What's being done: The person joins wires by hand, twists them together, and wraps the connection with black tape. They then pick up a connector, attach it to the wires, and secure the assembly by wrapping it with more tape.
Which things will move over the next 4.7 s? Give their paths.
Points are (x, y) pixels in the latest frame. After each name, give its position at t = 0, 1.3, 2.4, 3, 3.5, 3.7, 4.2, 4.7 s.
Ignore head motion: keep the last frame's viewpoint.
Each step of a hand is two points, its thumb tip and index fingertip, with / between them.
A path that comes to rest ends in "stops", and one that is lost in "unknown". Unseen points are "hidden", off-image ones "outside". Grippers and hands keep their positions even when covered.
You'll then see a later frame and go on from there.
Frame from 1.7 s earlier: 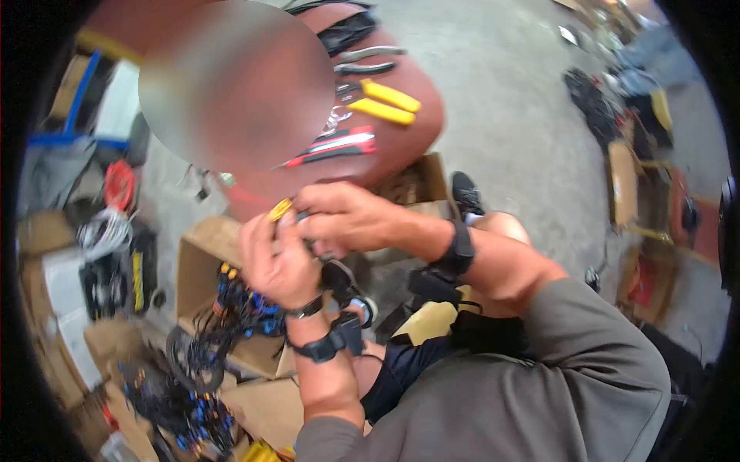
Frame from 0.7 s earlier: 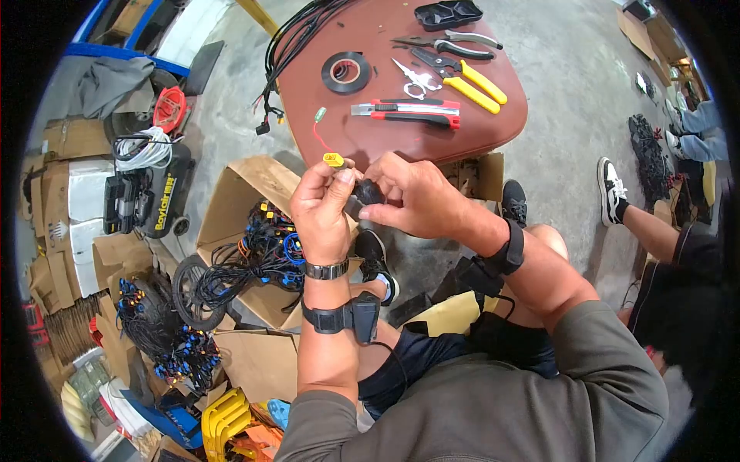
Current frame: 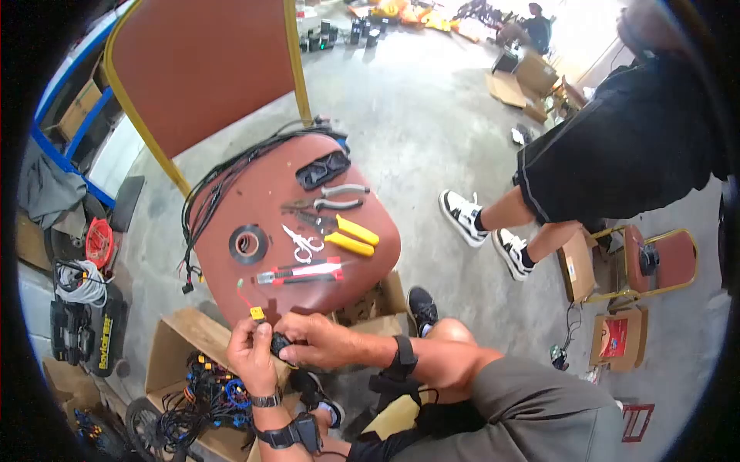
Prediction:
wire harness with yellow connector and black socket: (279, 343) (277, 322) (279, 302) (263, 299) stops
left hand: (264, 327)/(260, 320) (255, 319)/(263, 307) (286, 328)/(288, 320) (282, 328)/(279, 319) (282, 329)/(280, 322) stops
right hand: (287, 355)/(282, 336) (286, 322)/(276, 310) (290, 306)/(286, 294) (288, 302)/(279, 300) (286, 307)/(281, 309) (284, 309)/(281, 312) (285, 318)/(287, 322) (287, 307)/(282, 313)

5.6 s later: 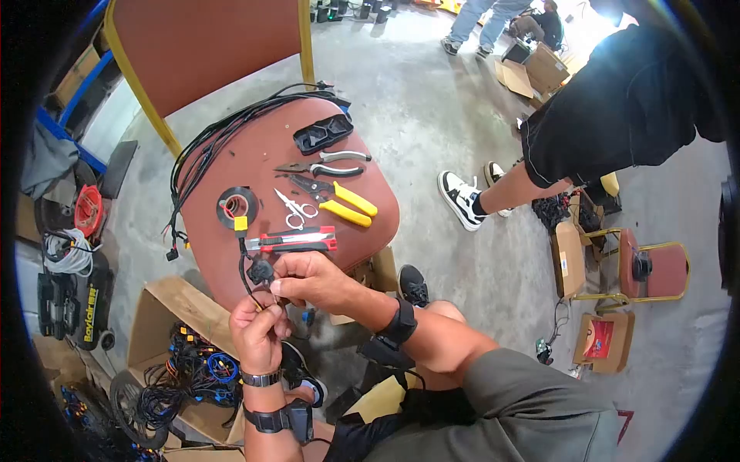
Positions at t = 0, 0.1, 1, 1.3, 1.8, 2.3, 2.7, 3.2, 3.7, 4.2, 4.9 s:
wire harness with yellow connector and black socket: (260, 274) (260, 277) (255, 268) (267, 270) (255, 271) (271, 269) (286, 234) (201, 237) (160, 260) (159, 258) (175, 269)
roll of black electrical tape: (237, 207) (237, 207) (237, 207) (237, 207) (237, 207) (237, 207) (237, 207) (237, 207) (237, 207) (228, 195) (265, 298)
left hand: (273, 306)/(274, 301) (276, 308)/(277, 303) (273, 303)/(271, 297) (281, 304)/(279, 297) (274, 307)/(273, 295) (280, 309)/(290, 298) (288, 306)/(302, 297) (217, 305)/(232, 299) (193, 304)/(208, 309) (197, 306)/(206, 301) (243, 324)/(224, 296)
right hand: (276, 289)/(279, 289) (276, 291)/(279, 292) (387, 364)/(345, 324) (376, 353)/(341, 329) (283, 260)/(289, 265) (281, 278)/(277, 271) (299, 244)/(294, 241) (315, 218)/(309, 213) (231, 245)/(228, 226) (221, 216)/(212, 194) (264, 303)/(238, 281)

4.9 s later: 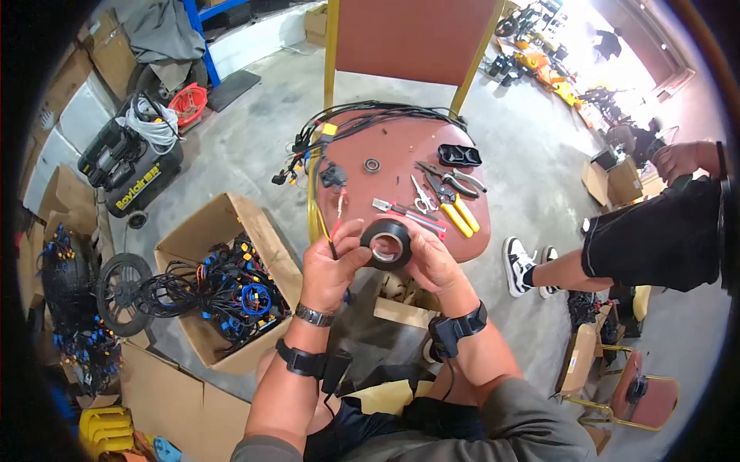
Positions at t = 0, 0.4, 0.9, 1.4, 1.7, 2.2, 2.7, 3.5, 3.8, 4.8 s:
wire harness with yellow connector and black socket: (333, 178) (401, 203) (393, 189) (390, 191) (393, 197) (392, 198) (374, 184) (394, 191) (391, 187) (422, 197)
roll of black electrical tape: (385, 244) (402, 259) (415, 257) (405, 261) (404, 259) (402, 264) (389, 268) (395, 256) (393, 248) (401, 250)
left hand: (369, 250)/(359, 222) (387, 260)/(384, 235) (364, 238)/(368, 233) (379, 251)/(379, 242) (382, 257)/(378, 247) (380, 263)/(378, 244) (380, 261)/(374, 240) (370, 243)/(375, 232) (362, 237)/(372, 230) (369, 243)/(377, 234)
right hand: (416, 235)/(385, 215) (425, 239)/(391, 236) (438, 242)/(410, 227) (417, 270)/(405, 222) (414, 270)/(410, 219) (412, 280)/(402, 228) (407, 273)/(392, 252) (409, 255)/(400, 244) (413, 248)/(395, 236) (404, 267)/(403, 236)

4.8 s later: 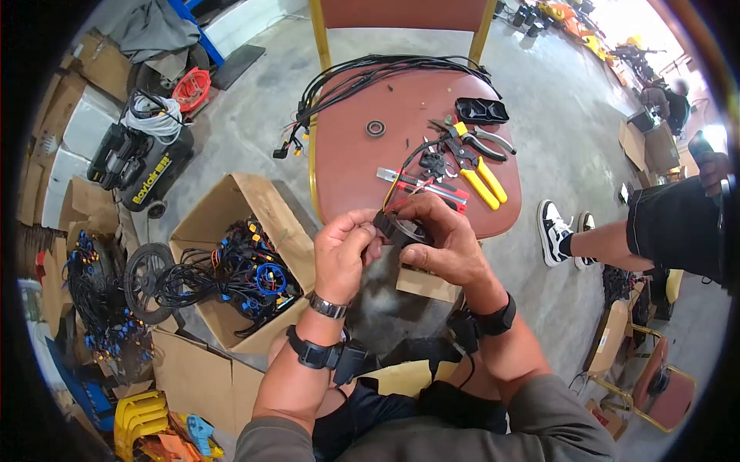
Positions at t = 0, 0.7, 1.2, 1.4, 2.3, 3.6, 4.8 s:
wire harness with yellow connector and black socket: (431, 165) (431, 167) (431, 170) (436, 176) (458, 228) (456, 242) (422, 254)
roll of black electrical tape: (407, 232) (408, 231) (409, 230) (406, 230) (381, 218) (384, 224) (411, 217)
left hand: (368, 226)/(377, 214) (372, 220)/(377, 218) (370, 222)/(366, 198) (371, 223)/(364, 197) (383, 239)/(368, 192) (392, 254)/(387, 217) (418, 269)/(422, 258)

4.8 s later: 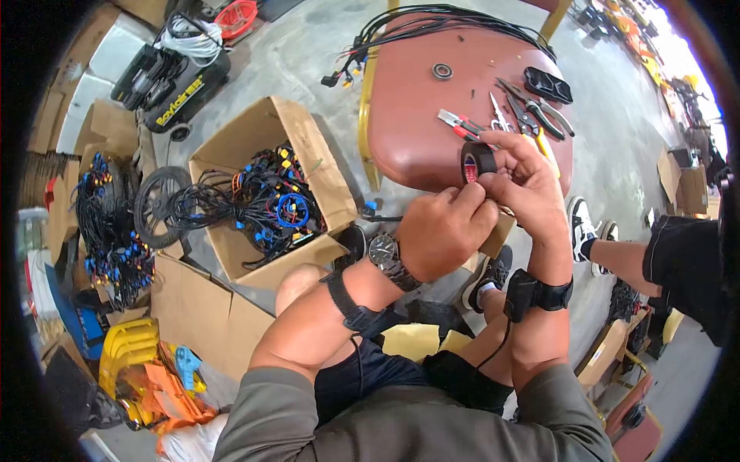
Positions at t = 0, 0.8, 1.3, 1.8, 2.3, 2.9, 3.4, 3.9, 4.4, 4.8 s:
wire harness with yellow connector and black socket: (483, 203) (498, 209) (475, 196) (471, 193) (551, 208) (525, 168) (527, 169) (531, 169) (542, 180) (530, 167)
roll of black electrical tape: (478, 163) (473, 160) (485, 154) (482, 154) (488, 159) (492, 185) (477, 201) (476, 200) (488, 216) (493, 193)
left hand: (475, 220)/(483, 208) (473, 216)/(476, 206) (461, 203)/(466, 196) (462, 202)/(459, 200) (467, 201)/(463, 202) (455, 179)/(461, 153) (449, 179)/(457, 151) (454, 182)/(463, 158) (461, 191)/(470, 166) (467, 197)/(468, 171)
right hand: (483, 181)/(483, 141) (478, 176)/(479, 140) (484, 169)/(483, 140) (486, 175)/(485, 140) (491, 188)/(491, 140) (493, 222)/(507, 155) (483, 246)/(492, 197) (490, 215)/(487, 182) (485, 193)/(473, 178) (485, 194)/(483, 180)

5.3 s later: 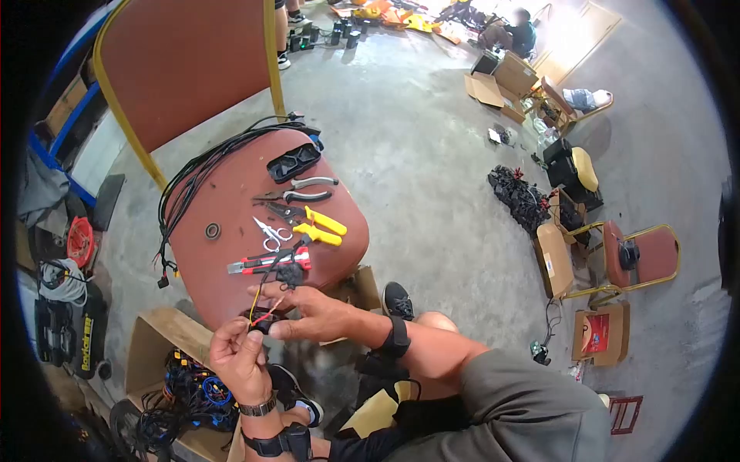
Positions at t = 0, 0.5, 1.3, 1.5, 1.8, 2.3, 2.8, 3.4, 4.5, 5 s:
wire harness with yellow connector and black socket: (289, 276) (278, 270) (279, 268) (286, 270) (288, 274) (287, 276) (277, 279) (285, 281) (318, 300) (330, 301)
roll of black electrical tape: (261, 321) (254, 321) (274, 326) (278, 326) (277, 327) (279, 332) (258, 331) (269, 330) (253, 310) (259, 318)
left hand: (257, 334)/(239, 323) (249, 326)/(235, 317) (262, 326)/(253, 317) (264, 326)/(256, 318) (263, 324)/(257, 319) (263, 325)/(257, 321) (246, 328)/(241, 320) (253, 336)/(237, 323) (255, 335)/(255, 341) (276, 347)/(283, 352)
right hand: (274, 334)/(256, 301) (267, 321)/(251, 281) (265, 316)/(258, 293) (263, 313)/(261, 294) (261, 312)/(261, 296) (262, 311)/(261, 303) (259, 333)/(246, 327) (265, 326)/(257, 323) (261, 328)/(244, 300) (275, 331)/(256, 302)

